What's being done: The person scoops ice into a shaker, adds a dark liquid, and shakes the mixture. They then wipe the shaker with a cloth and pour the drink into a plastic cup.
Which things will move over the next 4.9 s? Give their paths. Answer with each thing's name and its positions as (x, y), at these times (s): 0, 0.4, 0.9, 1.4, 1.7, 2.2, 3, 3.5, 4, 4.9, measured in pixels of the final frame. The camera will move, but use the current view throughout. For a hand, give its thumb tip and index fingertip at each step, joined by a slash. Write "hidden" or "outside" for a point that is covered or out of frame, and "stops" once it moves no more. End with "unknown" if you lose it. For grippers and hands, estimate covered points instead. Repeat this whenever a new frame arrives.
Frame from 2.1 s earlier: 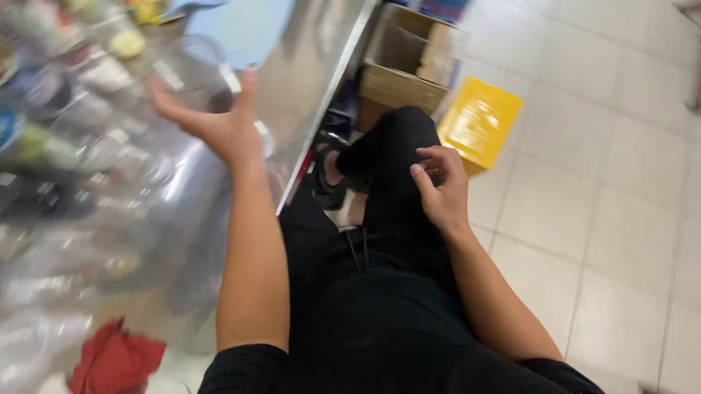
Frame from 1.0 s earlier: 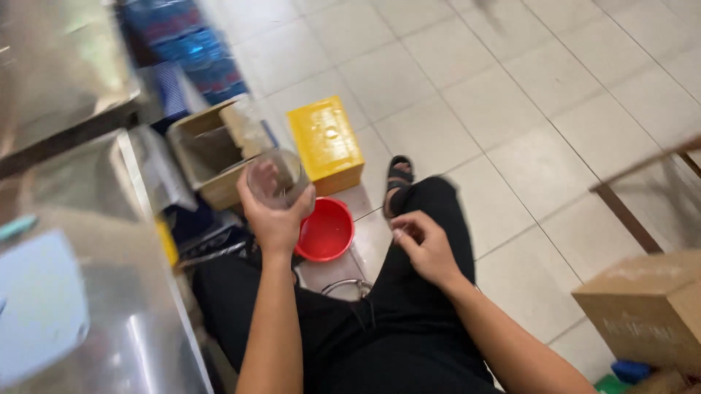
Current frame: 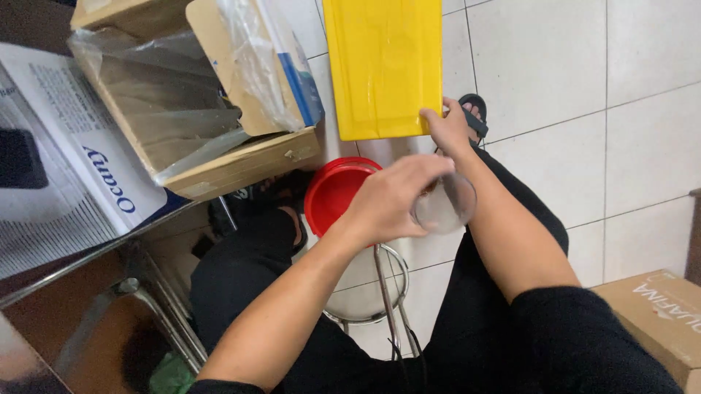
clear shaker cup: (441, 202) (458, 236) (458, 246) (464, 229) (427, 212) (433, 211) (436, 192) (418, 180) (425, 184) (426, 172)
yellow cooler lid: (383, 66) (439, 66) (151, 170) (131, 196) stops
white foam ice box: (344, 88) (344, 88) (344, 88) (344, 88) (344, 88) (397, 84) (410, 104) stops
left hand: (435, 226)/(450, 167) (434, 257)/(471, 209) (432, 262)/(479, 221) (433, 239)/(452, 208) (405, 228)/(439, 188) (405, 227)/(447, 182) (426, 220)/(440, 161) (416, 200)/(422, 157) (423, 207)/(424, 157) (420, 208)/(423, 150)
right hand: (422, 107)/(440, 101) (512, 76)/(499, 70) (265, 114)/(244, 87) (163, 94)/(142, 59) (400, 54)/(394, 42) (422, 155)/(419, 143) (405, 88)/(418, 83) (377, 101)/(376, 89) (396, 111)/(385, 93) (433, 145)/(419, 128)

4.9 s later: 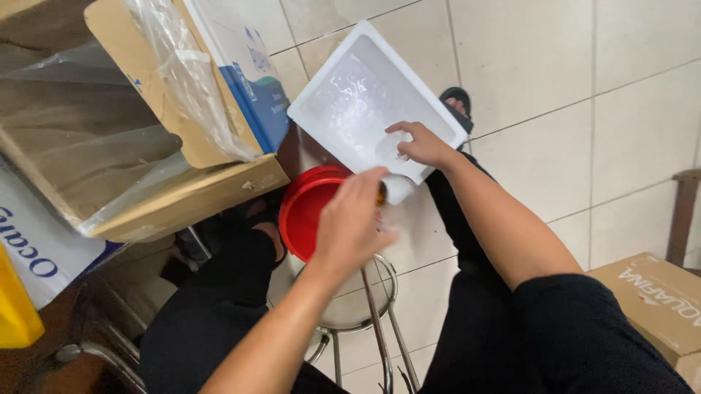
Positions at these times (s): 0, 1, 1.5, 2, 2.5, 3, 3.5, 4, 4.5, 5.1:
clear shaker cup: (391, 195) (399, 202) (395, 199) (393, 197) (372, 200) (362, 206) (346, 208) (348, 208) (335, 210) (324, 212)
yellow cooler lid: (15, 306) (15, 306) (15, 306) (15, 306) (15, 306) (15, 306) (15, 306) (25, 189) (448, 90) (380, 122)
clear plastic scoop cup: (394, 147) (446, 177) (448, 181) (436, 170) hidden hidden hidden hidden hidden hidden
left hand: (388, 235)/(384, 171) (405, 230)/(398, 171) (403, 225)/(395, 167) (401, 223)/(392, 166) (379, 228)/(367, 168) (370, 235)/(358, 179) (347, 233)/(337, 185) (353, 240)/(345, 204) (344, 235)/(328, 188) (348, 232)/(304, 172)
right hand: (400, 153)/(384, 132) (418, 202)/(460, 161) (416, 203)/(459, 169) (419, 191)/(456, 151) (411, 147)/(422, 131) (392, 143)/(397, 133) (16, 300)/(47, 215) (192, 206)/(234, 157) (474, 177)/(486, 169) (400, 178)/(421, 186)

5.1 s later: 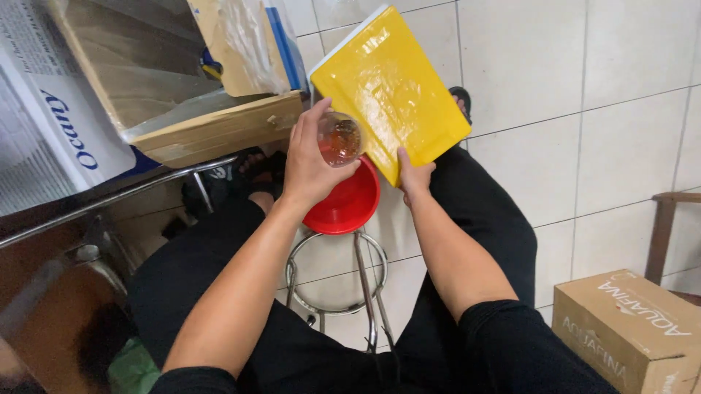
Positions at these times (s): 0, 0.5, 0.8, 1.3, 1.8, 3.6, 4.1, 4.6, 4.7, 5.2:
clear shaker cup: (340, 138) (332, 132) (289, 109) outside outside outside outside stops
yellow cooler lid: (391, 93) (386, 78) (383, 47) (287, 73) outside outside outside outside outside hidden
left hand: (357, 163)/(328, 97) (359, 162)/(318, 81) (325, 148)/(226, 34) unknown
right hand: (403, 147)/(422, 160) (392, 129)/(400, 142) (376, 134)/(377, 135) (269, 217)/(266, 206) (248, 217)/(247, 206) outside unknown

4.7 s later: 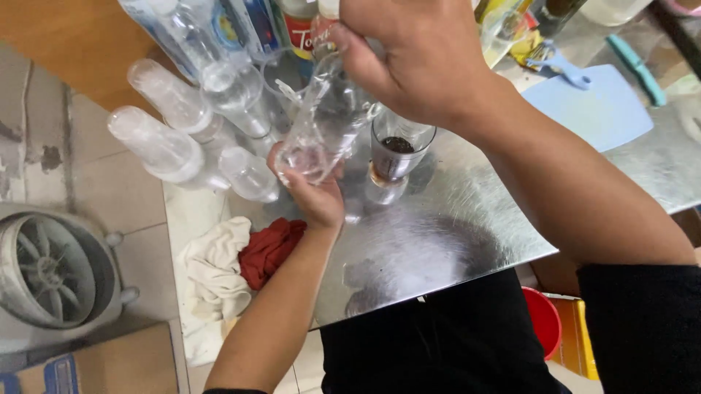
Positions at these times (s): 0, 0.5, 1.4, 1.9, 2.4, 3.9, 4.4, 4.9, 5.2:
clear shaker cup: (399, 144) (399, 144) (399, 144) (399, 144) (399, 144) (407, 130) (406, 128) (405, 142) (407, 153)
clear bottle: (326, 118) (351, 143) (310, 150) (319, 156) (335, 158) hidden (247, 29) hidden hidden
white bottle cap: (395, 37) (514, 44) (477, 51) (457, 55) (416, 107) hidden hidden hidden hidden
left hand: (286, 170)/(284, 142) (273, 164)/(323, 176) (234, 147)/(243, 162) (250, 177)/(271, 172) (280, 178)/(318, 207) (423, 178)/(375, 113) (412, 169)/(371, 111) (415, 187)/(375, 126) (420, 191)/(386, 136)
right hand: (341, 25)/(373, 48) (554, 44)/(500, 39) outside (441, 81)/(446, 38) (414, 130)/(397, 100) unknown

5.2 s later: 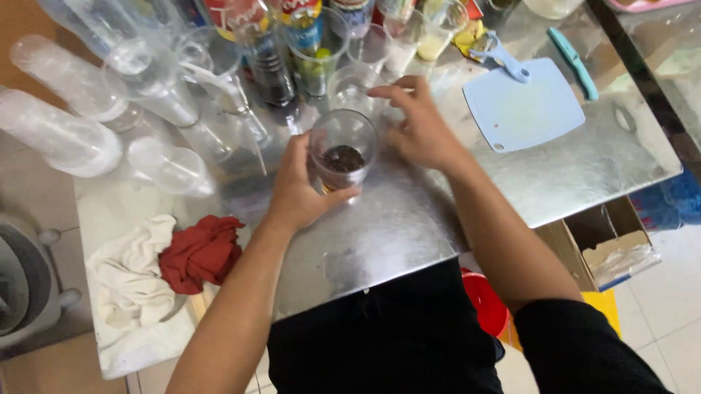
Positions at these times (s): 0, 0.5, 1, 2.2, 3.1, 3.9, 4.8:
clear shaker cup: (343, 151) (359, 149) (359, 128) (332, 128) (361, 176) (365, 170) (357, 168)
clear shaker strainer top: (353, 88) (408, 95) (411, 91) (356, 126) (365, 147) (347, 150) (362, 149)
clear shaker cap: hidden (407, 123) (446, 79) (374, 114) (366, 107) (305, 127) (373, 124)
left hand: (357, 192)/(320, 133) (364, 187)/(326, 127) (371, 175)/(327, 104) (367, 172)/(341, 106) (392, 192)/(356, 111) (395, 192)/(371, 136) (397, 190)/(358, 118)
right hand: (398, 125)/(371, 91) (428, 103)/(426, 69) (434, 106)/(436, 52) (345, 130)/(360, 101) (358, 128)/(344, 71) (298, 148)/(288, 109) (359, 125)/(349, 106)

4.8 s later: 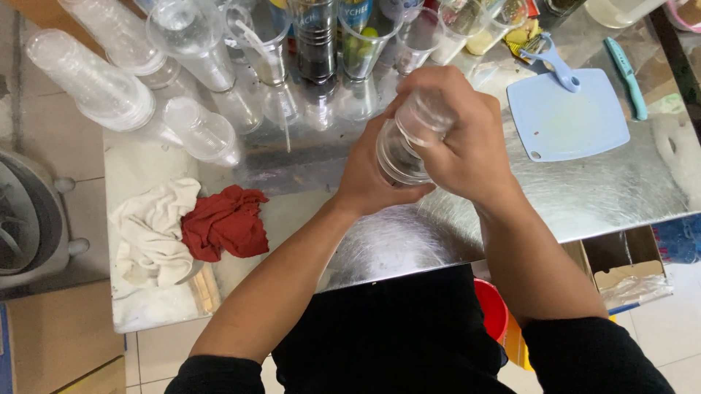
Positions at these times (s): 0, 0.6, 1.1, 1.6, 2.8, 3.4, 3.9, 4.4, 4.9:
clear shaker cup: (401, 159) (399, 163) (405, 159) (435, 111) (409, 111) (400, 149) (405, 157) (395, 161) (396, 160)
clear shaker strainer top: (410, 140) (412, 148) (419, 142) (498, 27) (464, 58) (416, 128) (420, 144) (410, 149) (408, 147)
clear shaker cap: (425, 115) (432, 134) (437, 127) hidden (508, 27) (427, 117) (535, 93) (431, 130) (421, 135)
left hand: (431, 187)/(400, 107) (420, 198)/(405, 115) (424, 199)/(407, 111) (342, 133)/(354, 81) (386, 145)/(384, 117) (421, 198)/(387, 94) (428, 189)/(414, 110) (423, 190)/(404, 110) (429, 197)/(410, 106)
right hand: (410, 114)/(403, 93) (418, 139)/(408, 110) (408, 140)/(427, 82) (473, 78)/outside (457, 95)/(530, 23) (412, 163)/(419, 98) (511, 114)/(538, 69) (424, 149)/(418, 110) (398, 156)/(415, 104)

